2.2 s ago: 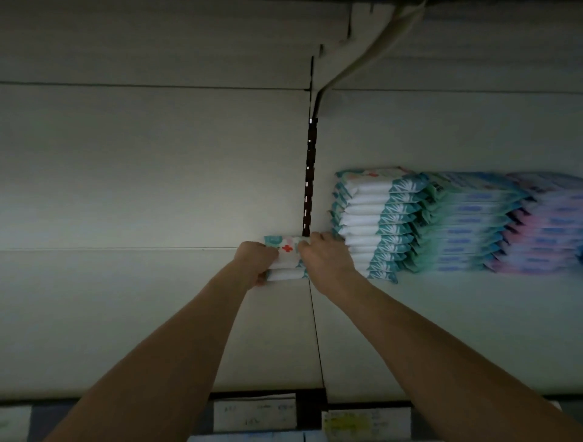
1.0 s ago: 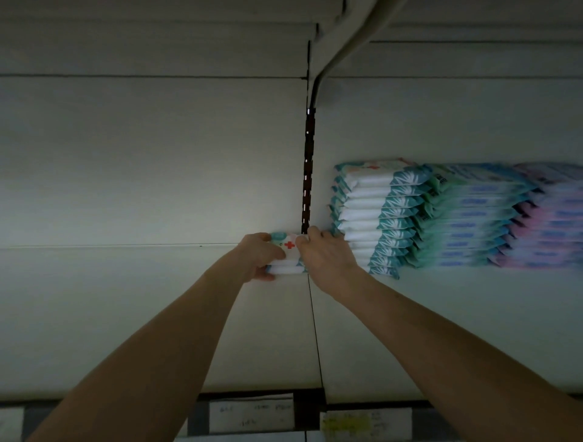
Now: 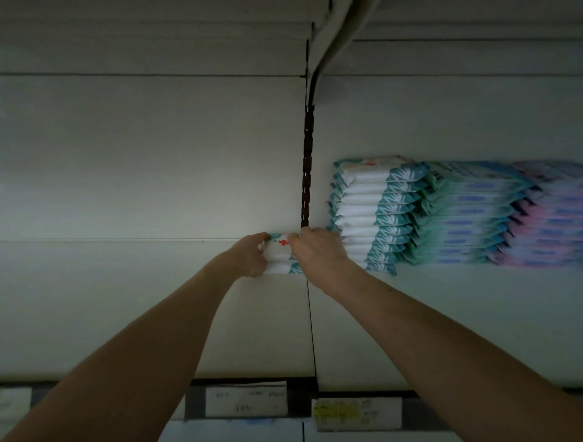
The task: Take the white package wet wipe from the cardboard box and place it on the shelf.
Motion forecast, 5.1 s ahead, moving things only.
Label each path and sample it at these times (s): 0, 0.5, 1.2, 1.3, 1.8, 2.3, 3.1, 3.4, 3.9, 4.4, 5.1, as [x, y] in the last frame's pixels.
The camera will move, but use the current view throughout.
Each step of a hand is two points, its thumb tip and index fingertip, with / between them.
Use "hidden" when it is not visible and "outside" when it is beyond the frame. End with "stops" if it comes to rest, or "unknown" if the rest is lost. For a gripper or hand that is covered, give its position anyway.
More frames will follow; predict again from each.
left hand: [260, 266]/[268, 236] [262, 262]/[268, 232] [209, 274]/[204, 241] [191, 299]/[177, 258] unknown
right hand: [307, 255]/[295, 237] [304, 251]/[296, 248] [254, 257]/[243, 255] [244, 277]/[230, 277] unknown

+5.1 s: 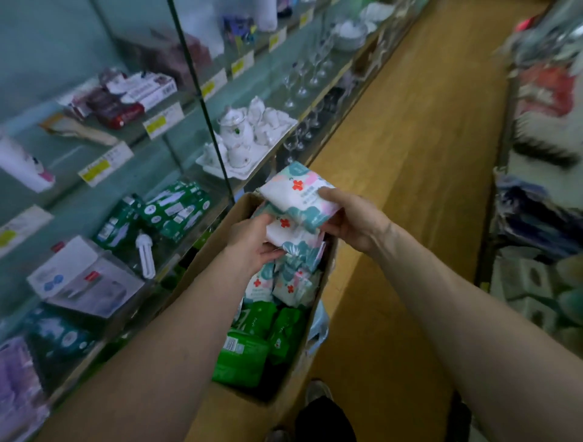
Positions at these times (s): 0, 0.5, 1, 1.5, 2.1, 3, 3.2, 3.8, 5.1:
white and teal wet wipe pack: [293, 236] [512, 226] outside hidden hidden hidden hidden hidden hidden
white and teal wet wipe pack: [300, 194] [564, 178] hidden hidden hidden hidden hidden hidden hidden
left hand: [276, 218]/[277, 222] [488, 188]/[484, 187] outside unknown
right hand: [316, 193]/[316, 196] outside/[567, 179] unknown

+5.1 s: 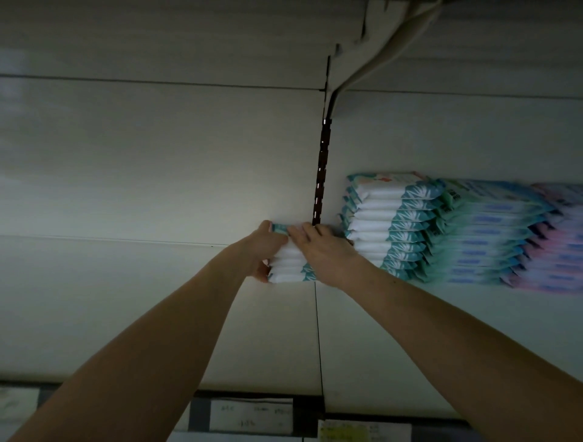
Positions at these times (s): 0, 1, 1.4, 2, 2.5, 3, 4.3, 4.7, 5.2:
white and teal wet wipe pack: [291, 242] [302, 245] stops
left hand: [286, 240]/[283, 233] [244, 253]/[234, 210] [81, 372]/[36, 323] unknown
right hand: [311, 257]/[290, 219] [279, 247]/[262, 220] [166, 313]/[141, 293] unknown

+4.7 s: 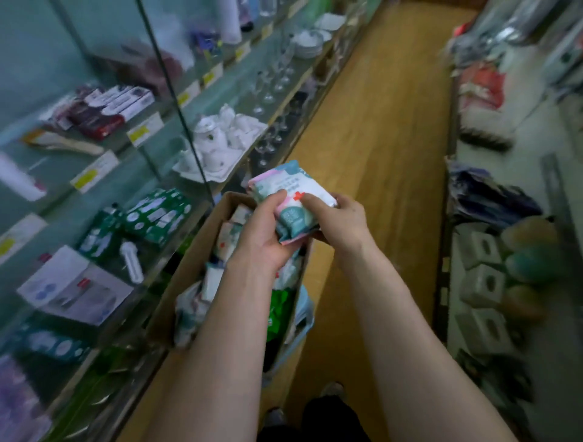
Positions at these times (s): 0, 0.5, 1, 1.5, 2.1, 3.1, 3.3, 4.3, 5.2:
white and teal wet wipe pack: [293, 200] [547, 157] outside outside outside outside outside outside outside
left hand: [290, 195]/[303, 194] outside outside outside outside unknown
right hand: [301, 194]/[310, 196] outside outside outside outside unknown

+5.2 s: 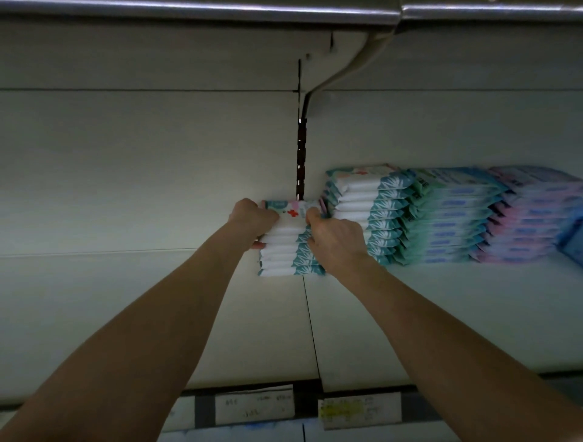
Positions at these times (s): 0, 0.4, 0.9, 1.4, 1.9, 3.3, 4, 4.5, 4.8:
left hand: [274, 214]/[266, 214] [285, 248]/[287, 204] [281, 246]/[283, 201] [264, 251]/[262, 196] [177, 316]/[142, 262] unknown
right hand: [318, 227]/[312, 204] [302, 234]/[291, 204] [305, 233]/[289, 200] [284, 239]/[268, 216] [196, 287]/[177, 274] unknown

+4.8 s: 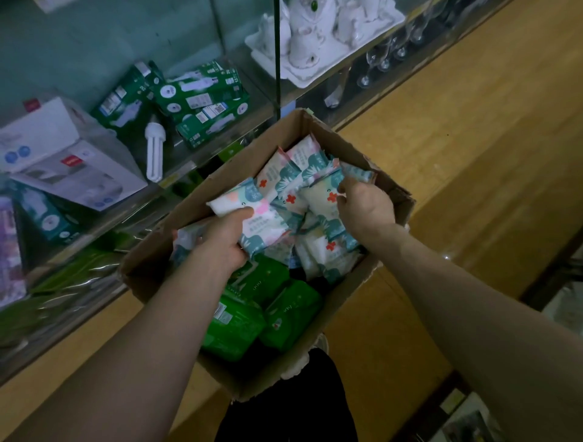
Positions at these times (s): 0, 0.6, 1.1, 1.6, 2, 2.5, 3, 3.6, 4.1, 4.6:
white and teal wet wipe pack: [250, 216] [272, 217] outside hidden hidden hidden hidden hidden hidden hidden
white and teal wet wipe pack: [330, 200] [321, 194] outside hidden hidden hidden hidden hidden hidden hidden
left hand: [255, 212]/[261, 211] [279, 220]/[279, 212] outside unknown
right hand: [339, 193]/[343, 189] [312, 226]/[339, 176] outside unknown

